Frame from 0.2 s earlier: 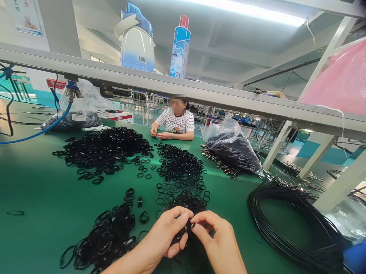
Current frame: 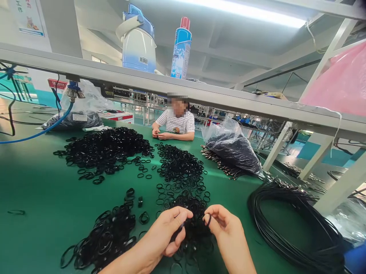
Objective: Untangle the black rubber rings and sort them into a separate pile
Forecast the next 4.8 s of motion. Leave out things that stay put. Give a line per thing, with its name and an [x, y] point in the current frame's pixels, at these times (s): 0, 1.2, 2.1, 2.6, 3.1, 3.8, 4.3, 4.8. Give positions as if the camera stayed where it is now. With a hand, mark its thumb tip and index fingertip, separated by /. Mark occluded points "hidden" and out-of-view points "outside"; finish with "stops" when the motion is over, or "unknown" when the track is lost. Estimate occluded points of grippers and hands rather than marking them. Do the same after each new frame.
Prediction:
tangled bunch of black rubber rings: [177, 233] [178, 240] [177, 239] [178, 240] [186, 228] [184, 220] [173, 240] [189, 221]
left hand: [188, 209]/[193, 216] [196, 221]/[190, 232] [185, 203]/[200, 218] [187, 205]/[199, 222] [191, 219]/[194, 226] [192, 214]/[193, 216] [185, 205]/[193, 210] [193, 222]/[190, 225]
right hand: [205, 216]/[202, 218] [201, 217]/[199, 217] [198, 222]/[195, 228] [192, 230]/[186, 235] [209, 216]/[207, 218] [201, 220]/[199, 216] [186, 234]/[184, 234] [200, 218]/[195, 216]

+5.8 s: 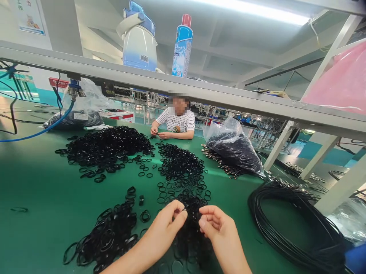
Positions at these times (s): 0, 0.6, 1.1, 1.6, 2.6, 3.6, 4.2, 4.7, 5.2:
small tangle of black rubber rings: hidden hidden hidden [139, 202] [174, 213] [184, 226] [179, 219] [185, 226] [187, 221]
black rubber ring: hidden hidden hidden hidden [190, 225] [192, 222] [217, 213] [192, 238] [205, 233]
left hand: [188, 212]/[185, 221] [183, 212]/[182, 225] [178, 217]/[175, 215] [141, 205]/[148, 203] [183, 213]/[183, 209] [188, 226]/[188, 228] [184, 221]/[181, 229] [185, 227]/[189, 227] [185, 222]/[182, 223]
right hand: [199, 221]/[199, 214] [205, 219]/[203, 215] [190, 237]/[178, 243] unknown

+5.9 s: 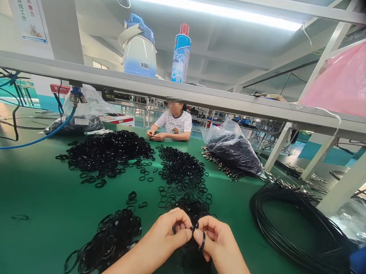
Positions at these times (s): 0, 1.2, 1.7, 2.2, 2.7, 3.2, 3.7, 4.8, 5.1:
black rubber ring: hidden hidden [189, 241] [194, 219] hidden hidden hidden hidden hidden
black rubber ring: hidden hidden hidden hidden hidden hidden [199, 231] [193, 224] [186, 223]
left hand: [189, 229]/[189, 234] [151, 240]/[157, 244] [184, 232]/[192, 233] [181, 215]/[182, 221] [145, 191]/[152, 186] [152, 192]/[153, 195] [188, 211]/[185, 220] [189, 228]/[193, 224] [189, 221]/[189, 230]

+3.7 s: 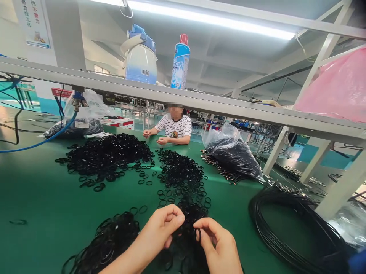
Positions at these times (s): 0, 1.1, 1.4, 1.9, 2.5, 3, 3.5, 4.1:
black rubber ring: [198, 234] [192, 228] [184, 227] [186, 230] [184, 233] [180, 230] hidden hidden
left hand: [187, 215]/[183, 223] [187, 232]/[192, 228] [188, 225]/[188, 234] [192, 225]/[192, 234] [189, 230]/[189, 236] [186, 227]/[184, 227] [188, 238]/[184, 227] [180, 231]/[180, 235]
right hand: [199, 229]/[194, 231] [193, 230]/[197, 226] [195, 230]/[199, 229] [192, 229]/[188, 234] [193, 229]/[194, 239] [193, 236]/[191, 239] [193, 242]/[193, 248] [202, 235]/[200, 242]

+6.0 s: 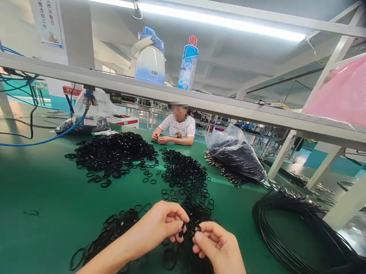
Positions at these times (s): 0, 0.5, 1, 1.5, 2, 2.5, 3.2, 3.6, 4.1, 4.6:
black rubber ring: [183, 228] [188, 227] [189, 231] [194, 234] [195, 233] hidden hidden hidden hidden hidden
left hand: [183, 227]/[189, 227] [184, 228]/[186, 231] [192, 227]/[189, 226] [191, 230]/[192, 226] [191, 238]/[191, 247] [171, 215]/[173, 222] [195, 233]/[199, 238] [193, 237]/[193, 242] [190, 239]/[191, 245] [191, 233]/[195, 233]
right hand: [194, 232]/[193, 234] [196, 231]/[197, 230] [189, 240]/[189, 243] [195, 233]/[196, 243] [199, 235]/[196, 243] [208, 229]/[205, 237] [200, 236]/[199, 225] [195, 236]/[196, 234] [195, 240]/[195, 237] [200, 231]/[204, 226]

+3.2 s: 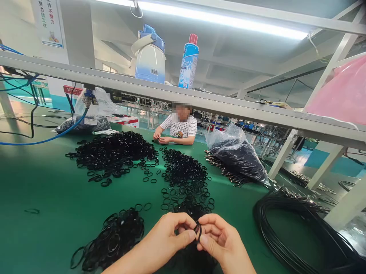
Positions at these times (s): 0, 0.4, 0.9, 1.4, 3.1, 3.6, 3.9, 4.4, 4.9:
small tangle of black rubber rings: hidden hidden hidden hidden hidden [130, 233] [125, 221] [195, 212] [194, 202]
left hand: [196, 232]/[200, 238] [193, 237]/[193, 241] [191, 238]/[191, 244] [191, 232]/[196, 232] [159, 219]/[170, 210] [131, 239]/[139, 229] [135, 221]/[133, 226] [197, 206]/[197, 213] [195, 198]/[193, 202]
right hand: [200, 235]/[199, 225] [195, 236]/[197, 233] [196, 239]/[195, 236] [200, 230]/[204, 225] unknown

